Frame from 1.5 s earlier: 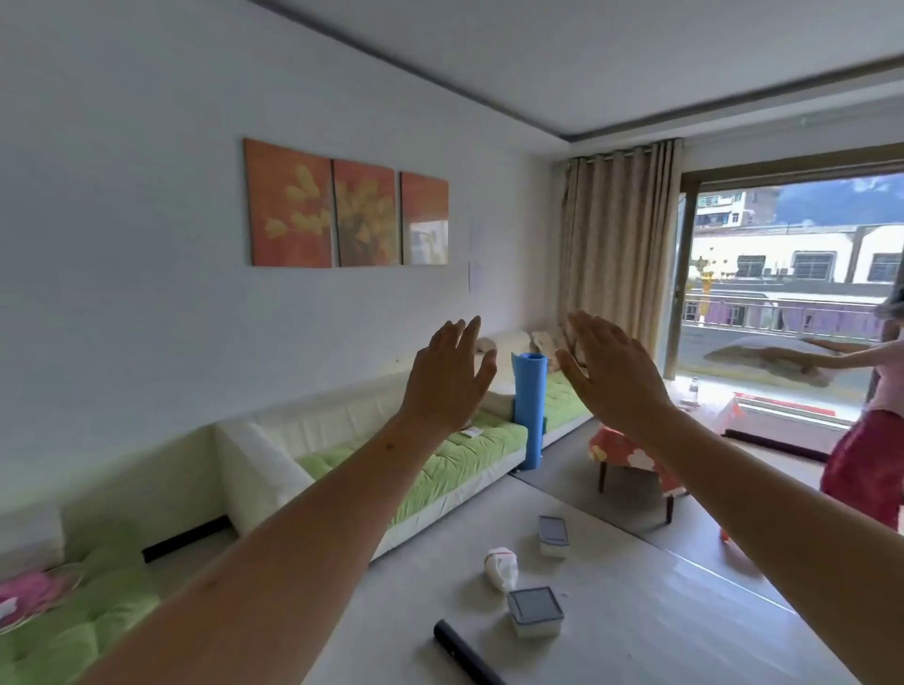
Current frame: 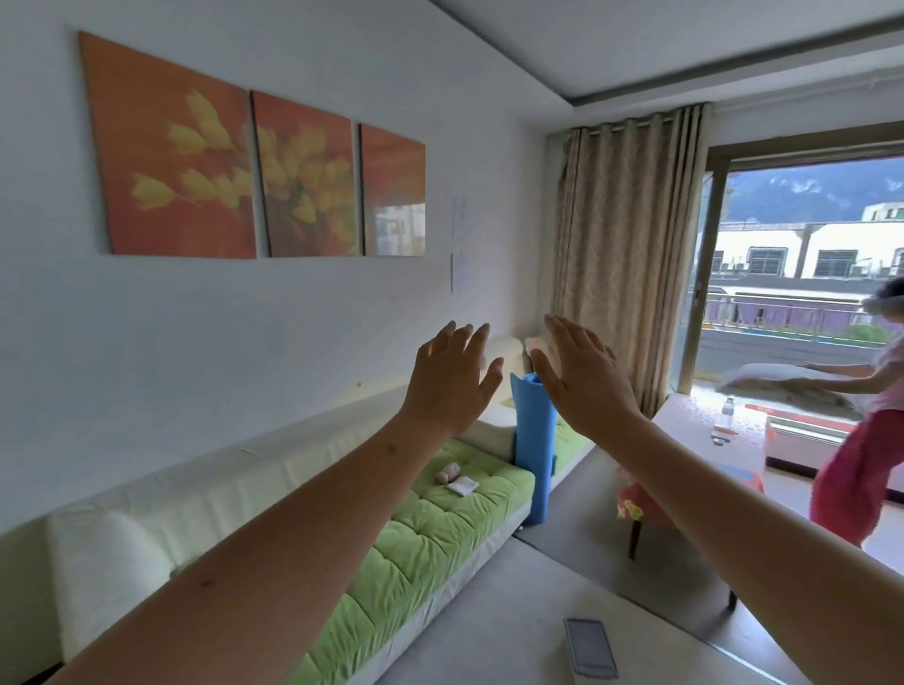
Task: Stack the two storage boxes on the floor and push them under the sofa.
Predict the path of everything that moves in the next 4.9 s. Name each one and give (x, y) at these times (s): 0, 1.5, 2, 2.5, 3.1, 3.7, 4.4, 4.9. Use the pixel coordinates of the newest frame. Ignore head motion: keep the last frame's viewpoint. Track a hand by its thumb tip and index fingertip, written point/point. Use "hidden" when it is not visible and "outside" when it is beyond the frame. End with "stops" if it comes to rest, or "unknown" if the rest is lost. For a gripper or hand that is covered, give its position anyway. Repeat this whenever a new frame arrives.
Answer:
left hand: (495, 359)/(481, 323) (488, 329)/(491, 313) (509, 331)/(510, 318) (555, 384)/(565, 376) (582, 514)/(600, 517) outside outside outside
right hand: (535, 352)/(550, 318) (491, 337)/(502, 320) (521, 336)/(533, 323) (557, 388)/(573, 379) (583, 561)/(605, 583) outside outside outside

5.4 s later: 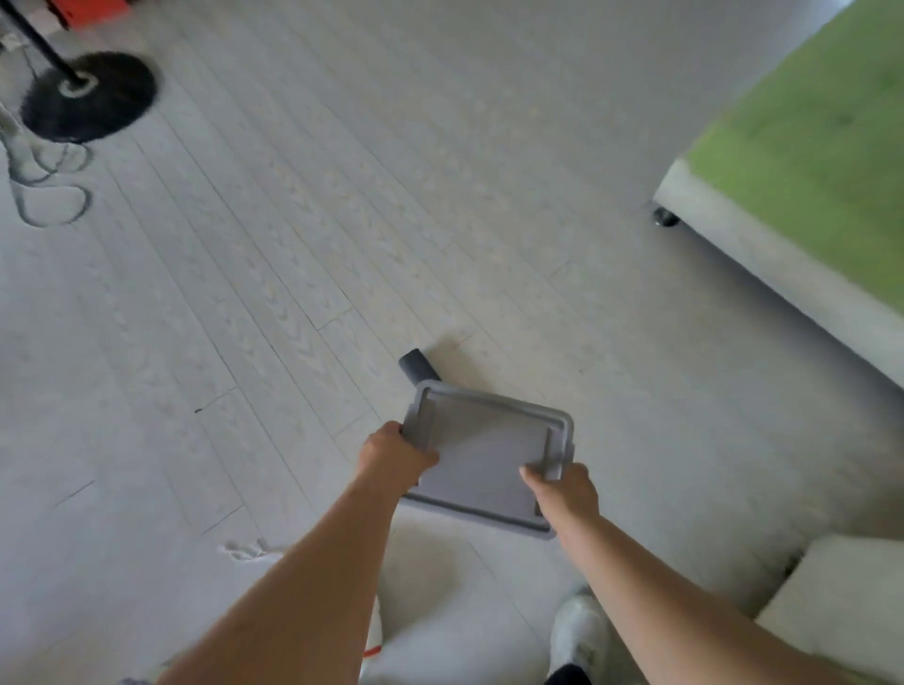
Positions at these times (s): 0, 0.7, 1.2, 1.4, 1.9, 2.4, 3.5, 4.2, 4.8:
white storage box with gray lid: (489, 458) (789, 506) (745, 524) (724, 526) (725, 536) (744, 560) (750, 556) stops
left hand: (432, 448)/(408, 434) (756, 475)/(719, 461) (720, 488)/(700, 478) (701, 493)/(687, 486) (718, 499)/(704, 475) (765, 547)/(785, 520) (799, 471)/(784, 420) (292, 575)/(271, 538) outside
right hand: (520, 461)/(557, 476) (823, 533)/(838, 564) (777, 553)/(783, 576) (752, 558)/(755, 570) (731, 571)/(726, 585) (707, 571)/(691, 583) (818, 482)/(848, 491) (366, 521)/(406, 470) outside

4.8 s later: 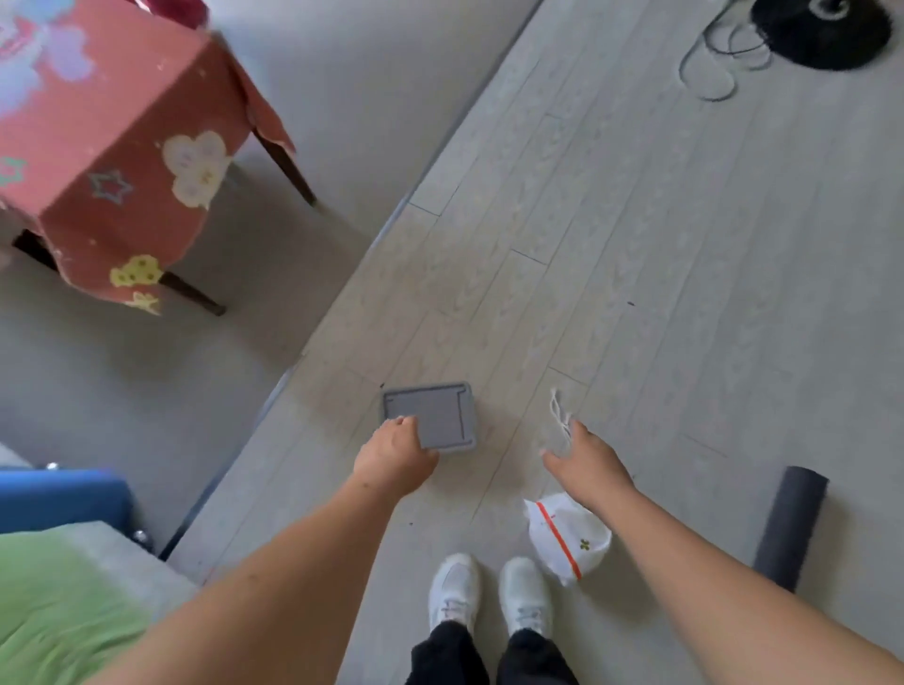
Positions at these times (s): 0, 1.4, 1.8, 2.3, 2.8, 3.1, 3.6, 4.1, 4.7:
white storage box with gray lid: (431, 417) (434, 417) (446, 395) (541, 391) (812, 575) outside outside outside outside
left hand: (432, 448)/(415, 425) (406, 418)/(396, 418) (410, 389)/(396, 389) (506, 351)/(478, 350) (821, 525)/(755, 495) outside outside outside outside
right hand: (543, 446)/(571, 424) (467, 416)/(478, 411) (485, 392)/(506, 393) (587, 403)/(608, 423) (866, 625)/(867, 651) outside outside outside outside

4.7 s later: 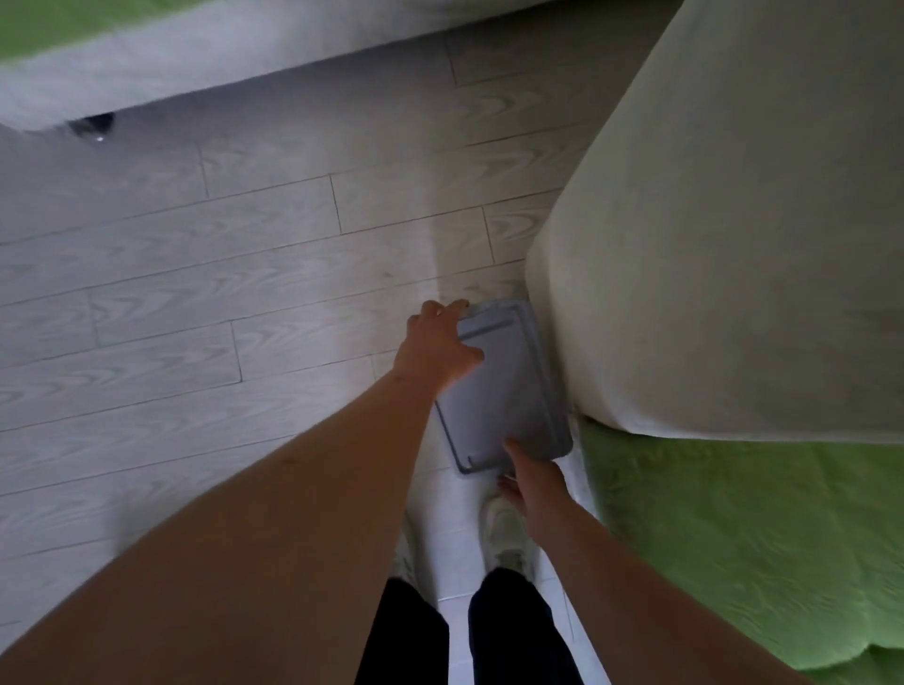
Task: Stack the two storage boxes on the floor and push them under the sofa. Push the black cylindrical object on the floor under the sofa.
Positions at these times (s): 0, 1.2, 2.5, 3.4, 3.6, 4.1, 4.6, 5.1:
white storage box with gray lid: (501, 386) (506, 359) stops
black cylindrical soundbar: (184, 587) (184, 587) (213, 562) (396, 618) (462, 626) (538, 580) (547, 505) (547, 501)
left hand: (476, 351)/(463, 300) (279, 471)/(248, 412) (264, 632)/(215, 612) (416, 676)/(413, 673) outside (569, 667)/(556, 660) (566, 610)/(545, 583) (553, 615)/(522, 587)
right hand: (499, 440)/(510, 459) (437, 466)/(458, 465) (287, 586)/(270, 548) outside outside outside/(577, 662) (556, 619)/(579, 612) (556, 628)/(587, 604)

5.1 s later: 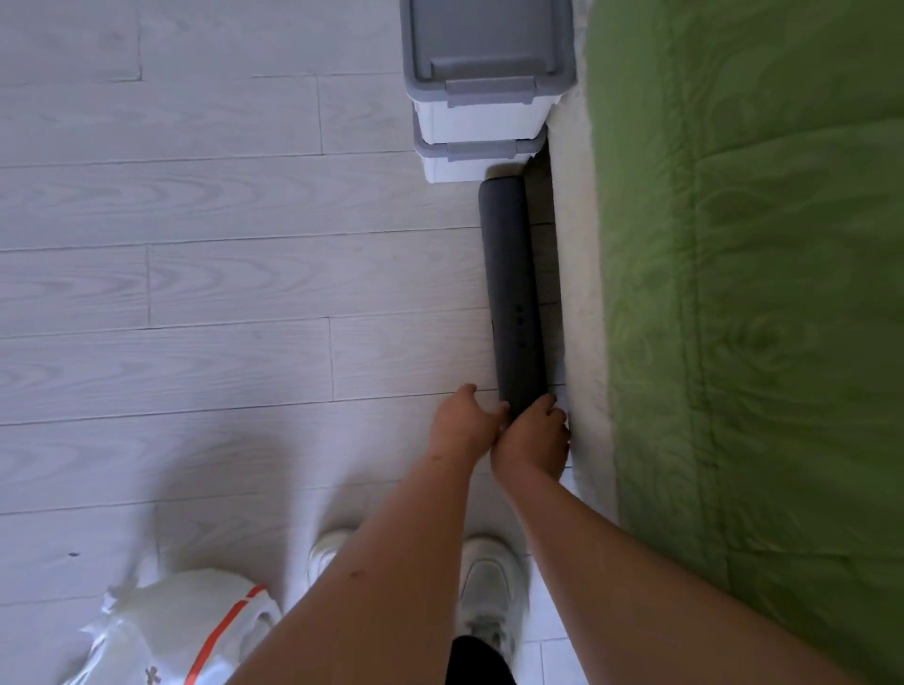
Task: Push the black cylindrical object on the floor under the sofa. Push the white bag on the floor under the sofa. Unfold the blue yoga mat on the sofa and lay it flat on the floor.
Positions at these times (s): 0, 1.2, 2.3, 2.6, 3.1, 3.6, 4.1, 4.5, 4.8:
white drawstring bag with red stripe: (177, 633) (177, 633) (91, 684) (288, 498) (418, 280) (428, 248) (417, 241) hidden hidden
left hand: (506, 400)/(470, 382) outside outside (231, 551)/(203, 553) (391, 315)/(384, 314) (424, 309)/(429, 302) (386, 304)/(381, 285) unknown
right hand: (508, 420)/(552, 399) outside/(102, 626) outside (350, 511)/(360, 541) (480, 298)/(485, 301) (480, 269)/(479, 270) (467, 279)/(492, 263) unknown

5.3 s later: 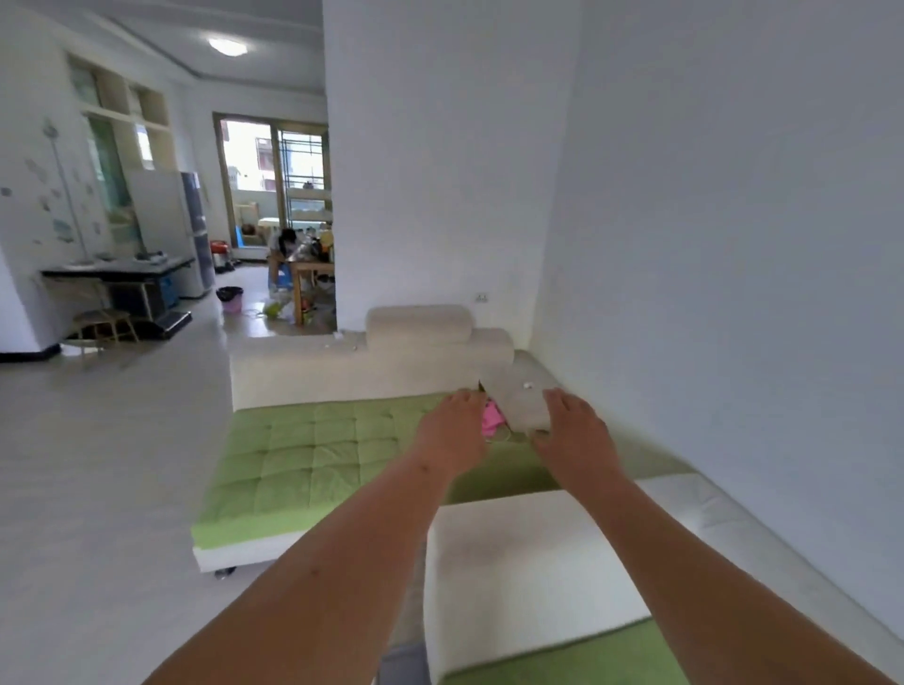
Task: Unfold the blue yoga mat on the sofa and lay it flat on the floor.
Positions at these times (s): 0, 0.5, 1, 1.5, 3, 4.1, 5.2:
left hand: (483, 432)/(483, 390) (627, 450)/(641, 383) outside unknown
right hand: (532, 430)/(547, 391) (751, 466)/(798, 407) unknown

